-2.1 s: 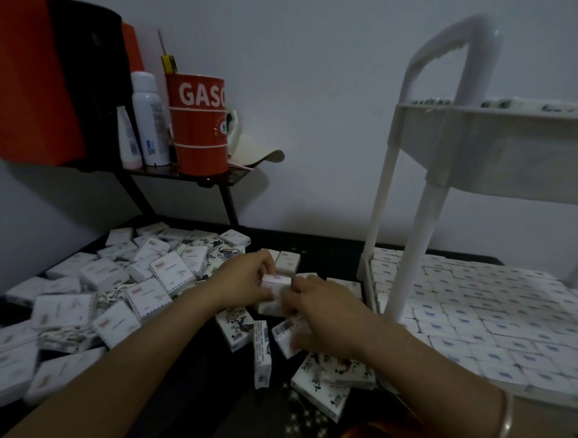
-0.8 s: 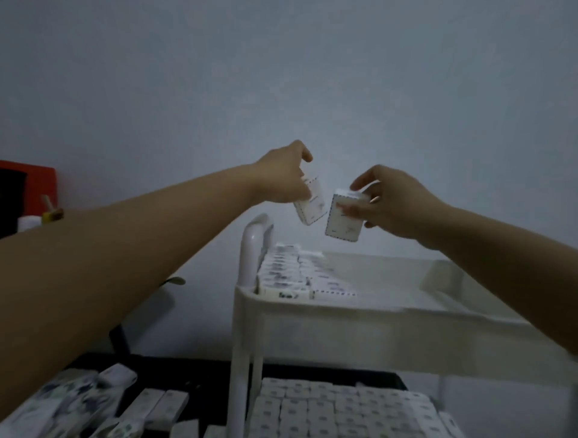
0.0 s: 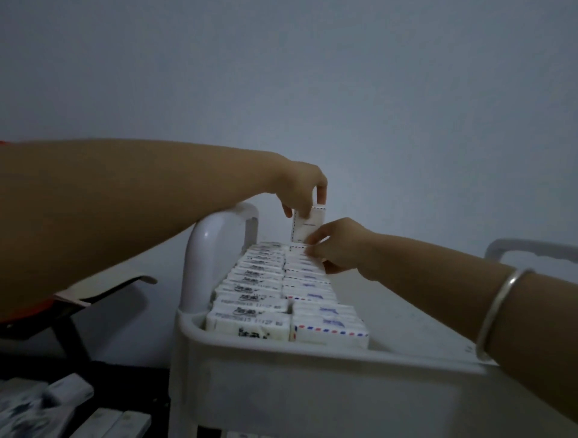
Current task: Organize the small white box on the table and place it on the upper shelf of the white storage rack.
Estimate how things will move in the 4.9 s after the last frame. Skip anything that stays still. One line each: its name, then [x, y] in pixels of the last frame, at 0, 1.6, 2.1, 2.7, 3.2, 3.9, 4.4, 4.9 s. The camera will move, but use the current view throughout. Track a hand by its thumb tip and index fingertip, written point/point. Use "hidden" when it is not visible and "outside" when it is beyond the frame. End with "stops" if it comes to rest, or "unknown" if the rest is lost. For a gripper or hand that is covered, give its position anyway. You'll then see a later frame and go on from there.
small white box with striped border: [309, 223] [304, 252] hidden hidden hidden hidden hidden hidden
small white box with striped border: outside outside outside outside outside outside [72, 419] [383, 204]
small white box with striped border: outside outside outside outside outside outside outside [412, 298]
left hand: [309, 210]/[320, 200] [293, 237]/[299, 243] [156, 219]/[219, 212] outside outside outside [38, 408]/[73, 375] [372, 167]/[343, 157]
right hand: [308, 248]/[308, 248] [329, 277]/[318, 280] [131, 314]/[184, 371] outside outside outside outside/[133, 398] [408, 287]/[409, 258]

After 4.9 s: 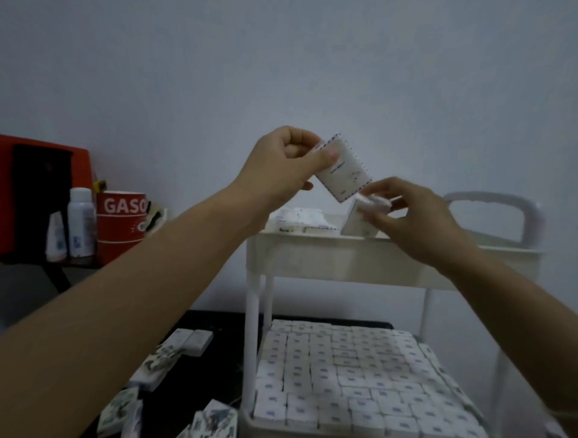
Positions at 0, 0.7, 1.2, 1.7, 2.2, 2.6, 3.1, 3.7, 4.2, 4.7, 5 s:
small white box with striped border: [343, 168] [347, 227] hidden hidden hidden hidden hidden hidden hidden hidden hidden
small white box with striped border: [364, 217] [356, 232] hidden hidden hidden hidden hidden hidden hidden [354, 232] [354, 232]
small white box with striped border: [66, 356] [66, 356] [66, 356] [66, 356] [90, 366] [107, 374] [85, 385] [91, 392] [105, 336] [244, 161] [332, 162]
small white box with striped border: hidden hidden hidden hidden hidden hidden [169, 402] [162, 397] [157, 324] [313, 154] [354, 200]
left hand: [332, 151]/[321, 148] [362, 226]/[358, 223] [300, 199]/[324, 208] [80, 391]/[99, 379] [103, 345]/[91, 319] [128, 385]/[129, 364] [126, 384]/[84, 352] [119, 388]/[105, 362] [96, 314]/[105, 312] [232, 154]/[232, 127] [327, 155]/[333, 129]
right hand: [359, 208]/[359, 194] [361, 220]/[355, 228] [314, 243]/[298, 248] [142, 348]/[144, 331] [114, 335]/[119, 316] [140, 370]/[144, 346] [175, 356]/[183, 359] [143, 406]/[184, 381] [147, 322]/[153, 302] [318, 159]/[326, 124] [357, 189]/[355, 179]

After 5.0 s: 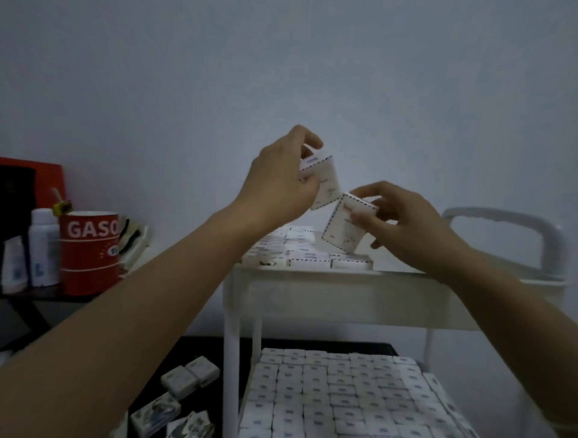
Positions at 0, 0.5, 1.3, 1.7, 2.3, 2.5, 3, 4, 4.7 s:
small white box with striped border: [321, 181] [327, 208] [335, 249] hidden hidden hidden hidden hidden hidden
small white box with striped border: [348, 222] [345, 244] [345, 255] hidden hidden hidden hidden hidden hidden
small white box with striped border: [68, 434] [68, 434] [68, 434] [68, 434] [68, 434] [68, 434] [100, 421] [231, 172] [331, 211]
small white box with striped border: [202, 370] [202, 370] [202, 370] [202, 370] [197, 370] [195, 370] [190, 370] [321, 205] [367, 202]
left hand: [315, 172]/[321, 143] [325, 200]/[333, 185] [306, 233]/[345, 238] [196, 289]/[216, 287] outside outside [112, 413]/[104, 391] [268, 163]/[218, 142] [344, 180]/[332, 186]
right hand: [350, 211]/[347, 199] [340, 232]/[326, 224] [357, 220]/[344, 225] [212, 406]/[202, 420] [168, 365]/[200, 345] [177, 372]/[201, 357] [194, 373]/[212, 356] [314, 169]/[323, 179] [365, 182]/[367, 178]

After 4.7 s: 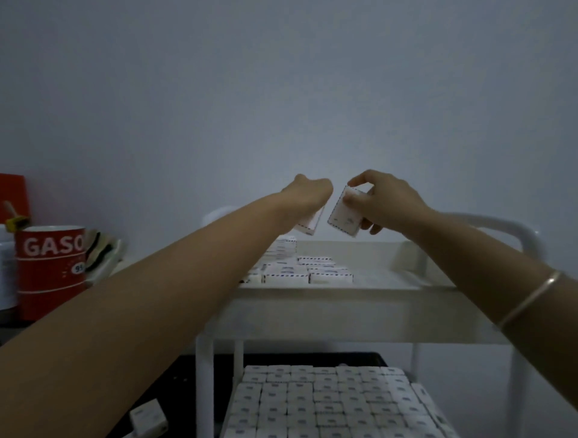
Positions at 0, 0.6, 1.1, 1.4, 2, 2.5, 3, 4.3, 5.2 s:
small white box with striped border: [312, 219] [310, 258] hidden hidden hidden hidden hidden hidden hidden
small white box with striped border: [348, 210] [335, 248] [323, 255] hidden hidden hidden hidden hidden hidden
small white box with striped border: outside outside outside outside outside outside outside [300, 172] [311, 230]
small white box with striped border: [149, 418] [149, 418] [149, 418] [149, 418] [148, 415] [147, 412] [123, 393] [345, 213] [314, 250]
left hand: [324, 188]/[312, 194] [316, 243]/[323, 247] [277, 216]/[303, 226] [273, 232]/[304, 247] outside outside outside [319, 173]/[303, 181] [308, 230]/[311, 218]
right hand: [345, 189]/[347, 185] [304, 211]/[342, 248] [301, 226]/[318, 259] [300, 210]/[318, 224] outside/[91, 418] [139, 435]/[165, 411] [110, 421]/[135, 382] [332, 195]/[342, 188] [312, 238]/[311, 249]

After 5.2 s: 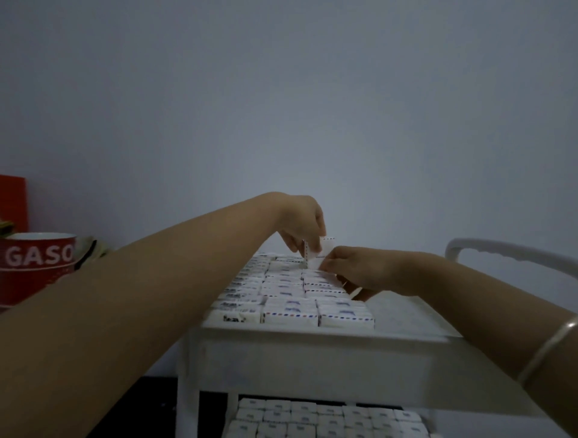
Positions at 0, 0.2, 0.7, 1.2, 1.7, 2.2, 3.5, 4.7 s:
small white box with striped border: [321, 250] [313, 268] hidden hidden hidden hidden hidden hidden
small white box with striped border: outside outside outside outside outside outside [289, 218] [313, 265]
small white box with striped border: hidden hidden hidden hidden hidden outside [363, 220] [344, 237]
left hand: [318, 250]/[320, 237] [314, 260]/[320, 259] [270, 255]/[284, 276] outside outside outside [291, 194]/[310, 184] [313, 254]/[318, 260]
right hand: [321, 260]/[320, 272] [324, 247]/[324, 257] [286, 237]/[297, 253] outside outside outside [355, 187]/[360, 187] [329, 213]/[353, 229]

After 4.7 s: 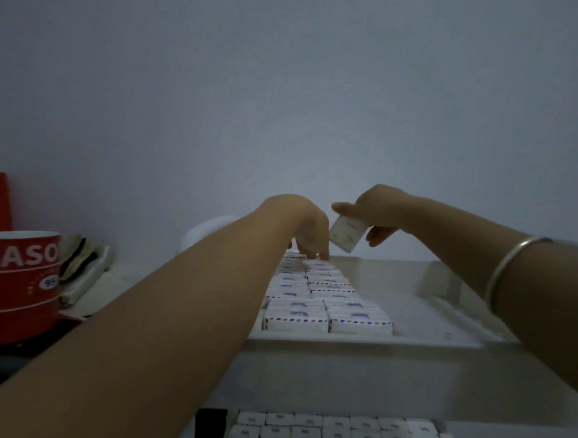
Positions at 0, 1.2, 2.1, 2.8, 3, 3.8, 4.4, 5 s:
small white box with striped border: hidden hidden outside outside outside [67, 308] [314, 216] [320, 242]
small white box with striped border: hidden outside outside outside outside [191, 410] [387, 240] [391, 268]
left hand: [316, 249]/[321, 256] [227, 227]/[248, 248] outside outside outside [65, 283]/[117, 270] [313, 206]/[316, 193] [317, 235]/[322, 231]
right hand: [333, 205]/[358, 222] [256, 257]/[241, 297] outside outside outside [207, 366]/[189, 341] [387, 228]/[375, 222] [395, 265]/[382, 246]

